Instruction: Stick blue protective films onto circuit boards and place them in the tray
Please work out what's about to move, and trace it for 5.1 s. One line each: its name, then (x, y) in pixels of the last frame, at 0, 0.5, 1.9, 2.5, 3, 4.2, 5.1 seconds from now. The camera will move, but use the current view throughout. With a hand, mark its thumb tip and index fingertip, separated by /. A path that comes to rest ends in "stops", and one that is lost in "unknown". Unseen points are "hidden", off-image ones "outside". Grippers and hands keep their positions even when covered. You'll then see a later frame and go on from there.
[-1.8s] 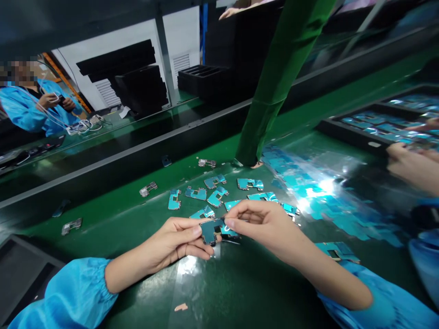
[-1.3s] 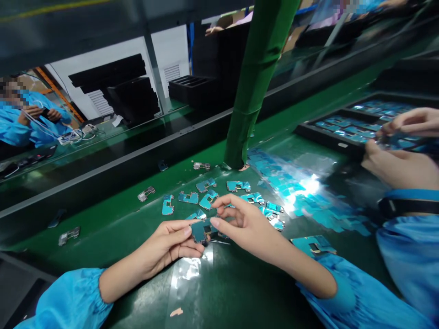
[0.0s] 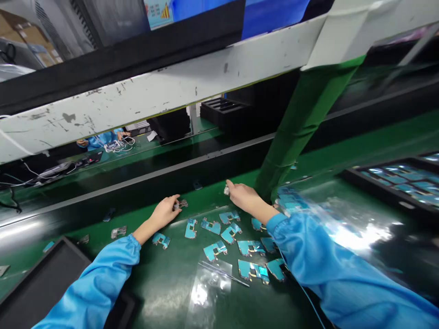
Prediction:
blue-filmed circuit board: (253, 271) (253, 271) hidden (240, 274) outside outside (88, 288)
blue-filmed circuit board: (251, 248) (251, 248) (251, 248) (251, 248) (251, 248) (237, 279) (110, 284)
silver circuit board: (227, 190) (263, 309) (289, 319) stops
silver circuit board: (181, 204) (183, 285) (174, 284) stops
black foam tray: (58, 292) (58, 292) outside outside outside stops
left hand: (178, 209)/(179, 196) (176, 293)/(186, 274) outside outside outside outside/(178, 323) (91, 301)/(93, 273)
right hand: (231, 194)/(228, 183) (276, 313)/(261, 293) (249, 285)/(238, 274) (237, 278)/(238, 267) outside/(199, 315) (222, 288)/(231, 271) (110, 291)/(99, 282)

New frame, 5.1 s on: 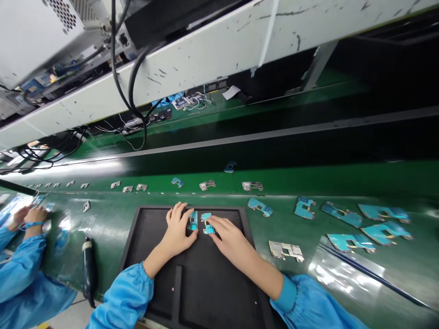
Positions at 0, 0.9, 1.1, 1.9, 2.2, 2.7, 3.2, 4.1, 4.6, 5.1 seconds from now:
blue-filmed circuit board: (259, 207) (255, 201) (217, 222) (216, 218) (216, 220) (214, 220) (212, 217) stops
blue-filmed circuit board: (208, 224) (203, 221) (204, 221) (204, 212) (201, 216) stops
blue-filmed circuit board: (305, 208) (305, 208) (305, 208) (307, 206) (301, 214) (226, 220) (229, 219) (224, 218) stops
blue-filmed circuit board: (342, 215) (342, 215) (342, 215) (342, 215) (342, 215) (342, 215) (283, 230) (199, 251) (194, 242) (192, 241)
blue-filmed circuit board: (350, 243) (350, 243) (350, 243) (350, 243) (350, 243) (350, 243) (350, 243) (350, 243) (350, 243) (273, 225)
left hand: (193, 230)/(193, 210) (202, 235)/(207, 222) (202, 235)/(206, 222) (213, 231)/(217, 224) (214, 232)/(217, 224) (214, 232)/(216, 224) (228, 247)/(238, 234) (193, 265)/(197, 250) (196, 253)/(197, 242) (195, 254)/(193, 233)
right hand: (213, 230)/(202, 220) (251, 207)/(256, 199) (221, 221)/(218, 212) (306, 210)/(298, 195) (303, 215)/(306, 211) (229, 231)/(217, 222) (307, 214)/(295, 199) (225, 245)/(210, 241) (365, 251)/(347, 234) (279, 235)/(289, 230)

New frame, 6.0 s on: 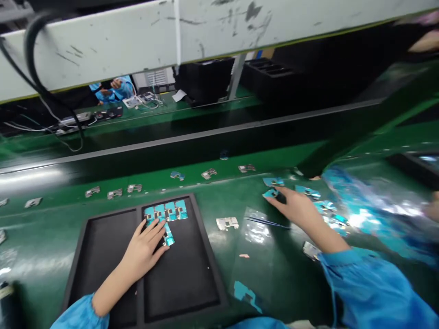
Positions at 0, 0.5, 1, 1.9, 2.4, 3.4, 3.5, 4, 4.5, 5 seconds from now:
blue-filmed circuit board: (272, 195) (214, 218) (176, 237) (177, 233) (178, 234) hidden hidden (176, 231) stops
blue-filmed circuit board: (307, 192) (307, 192) (307, 192) (295, 187) (186, 228) stops
blue-filmed circuit board: (324, 207) hidden hidden hidden hidden (311, 204) (304, 208) (161, 266) (162, 259) (162, 257)
left hand: (166, 244)/(168, 229) (161, 250)/(167, 231) (173, 250)/(173, 231) (180, 245)/(180, 220) (183, 250)/(179, 219) (190, 258)/(195, 230) (189, 258)/(191, 227) (163, 298)/(161, 274) (164, 274)/(163, 257) (166, 277)/(161, 258)
right hand: (271, 194)/(275, 188) (217, 221)/(218, 216) (183, 249)/(176, 235) (300, 188)/(299, 190) (188, 233)/(184, 222) (299, 197)/(308, 194) (295, 192)/(299, 201) (168, 267)/(171, 277) (311, 239)/(305, 228) (325, 227)/(337, 221)

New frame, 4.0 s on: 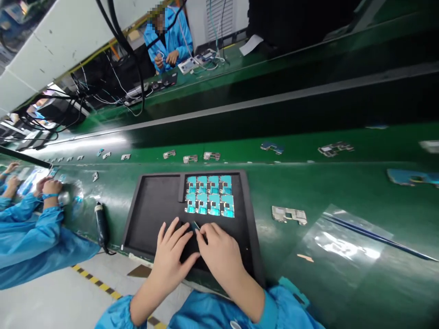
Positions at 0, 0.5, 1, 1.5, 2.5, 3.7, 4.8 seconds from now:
blue-filmed circuit board: outside outside outside outside (205, 232) (202, 226) (203, 222)
blue-filmed circuit board: outside outside outside outside (222, 227) (214, 227) (214, 223)
left hand: (194, 252)/(194, 233) (197, 235)/(198, 221) (199, 237)/(196, 221) (203, 240)/(206, 229) (208, 235)/(205, 244) (203, 238)/(205, 226) (211, 254)/(218, 236)
right hand: (202, 230)/(203, 240) outside outside outside (230, 234)/(228, 228) (221, 237)/(215, 233) unknown

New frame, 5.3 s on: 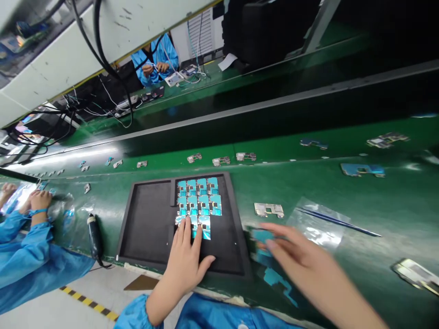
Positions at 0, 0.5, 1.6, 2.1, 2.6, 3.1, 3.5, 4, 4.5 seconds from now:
blue-filmed circuit board: (263, 238) (217, 222) stops
blue-filmed circuit board: (362, 171) (362, 171) (366, 168) (335, 208) (288, 269) (200, 253) (198, 249) (196, 247) (190, 236)
blue-filmed circuit board: (314, 143) (314, 143) (314, 143) (347, 140) (284, 258) (229, 248) (216, 249) (217, 246) (217, 240)
left hand: (208, 254)/(201, 226) (208, 253)/(203, 226) (237, 260)/(244, 246) (235, 262)/(247, 258) (301, 307)/(278, 271) (191, 250)/(197, 244) (200, 258)/(202, 250) (199, 252)/(199, 245) (235, 273)/(239, 253)
right hand: (275, 238)/(264, 229) (223, 222)/(214, 213) (354, 172)/(357, 169) (336, 134)/(350, 145) (279, 267)/(279, 266) (226, 246)/(221, 237) (218, 250)/(212, 236) (223, 244)/(220, 242) (303, 255)/(292, 240)

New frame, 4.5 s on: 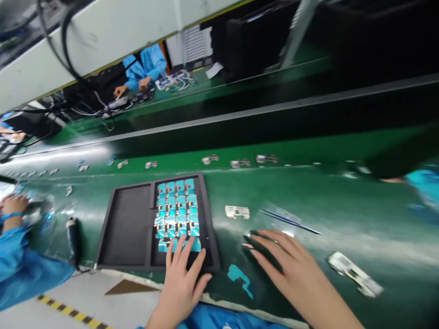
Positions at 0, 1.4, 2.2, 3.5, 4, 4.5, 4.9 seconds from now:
silver circuit board: (355, 274) (355, 274) (351, 275) (337, 271) (334, 274) (336, 275) (337, 277)
blue protective film: (240, 280) (279, 282) (403, 273) (337, 276) (334, 277) (335, 277) (337, 279)
left hand: (204, 270)/(207, 251) (301, 297)/(292, 257) (351, 266)/(388, 254) (350, 270)/(359, 263) (353, 269)/(363, 262) (355, 268)/(362, 259) (354, 268)/(358, 258)
right hand: (257, 252)/(252, 240) (312, 263)/(297, 252) outside (392, 281)/(382, 263) (389, 288)/(384, 260) (385, 285)/(381, 255) (384, 281)/(377, 255)

